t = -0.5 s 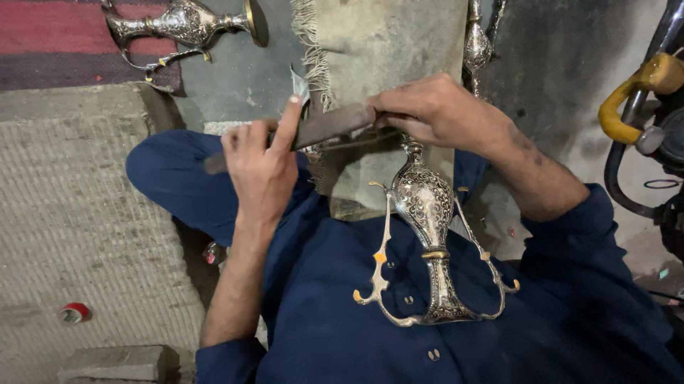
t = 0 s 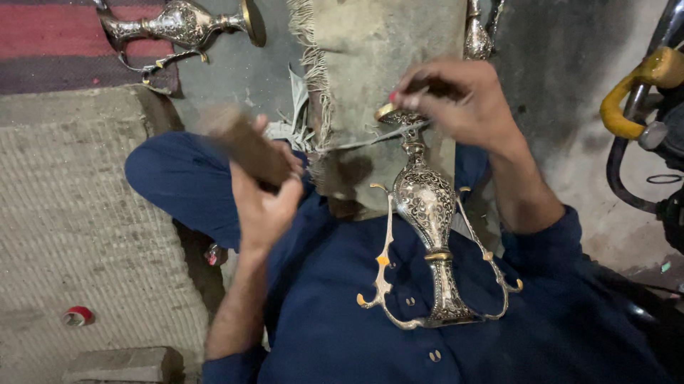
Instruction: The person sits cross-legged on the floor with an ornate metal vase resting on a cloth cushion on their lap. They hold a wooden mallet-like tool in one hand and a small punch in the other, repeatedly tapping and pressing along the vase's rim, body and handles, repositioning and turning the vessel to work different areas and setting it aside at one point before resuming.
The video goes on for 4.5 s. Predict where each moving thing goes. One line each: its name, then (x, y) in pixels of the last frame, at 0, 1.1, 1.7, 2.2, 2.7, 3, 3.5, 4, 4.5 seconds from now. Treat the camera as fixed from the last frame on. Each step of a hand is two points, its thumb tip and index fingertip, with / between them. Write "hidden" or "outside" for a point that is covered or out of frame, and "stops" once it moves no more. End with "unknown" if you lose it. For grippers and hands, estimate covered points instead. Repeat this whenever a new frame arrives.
flat wooden mallet: (252, 151) (309, 121) (307, 105) (290, 86) (290, 109) (313, 166) (350, 153) (345, 178) (321, 187)
small metal punch: (419, 87) (402, 108) (393, 106) (398, 104) (407, 94) (451, 84) (465, 114) (466, 68) (421, 97)
grey cloth strap: (369, 140) (369, 140) (369, 140) (369, 140) (369, 140) (387, 132) (392, 132) (390, 92) (361, 115)
left hand: (294, 172)/(261, 126) (284, 135)/(298, 81) (282, 137)/(304, 83) (291, 133)/(275, 60) (271, 130)/(287, 71) (290, 195)/(304, 153) (355, 151)/(348, 136) (357, 112)/(349, 107) (316, 205)/(309, 185)
right hand: (405, 100)/(398, 88) (393, 117)/(387, 99) (393, 117)/(386, 98) (388, 118)/(389, 93) (400, 107)/(395, 87) (442, 95)/(445, 84) (454, 129)/(449, 104) (452, 81)/(459, 63) (411, 115)/(415, 90)

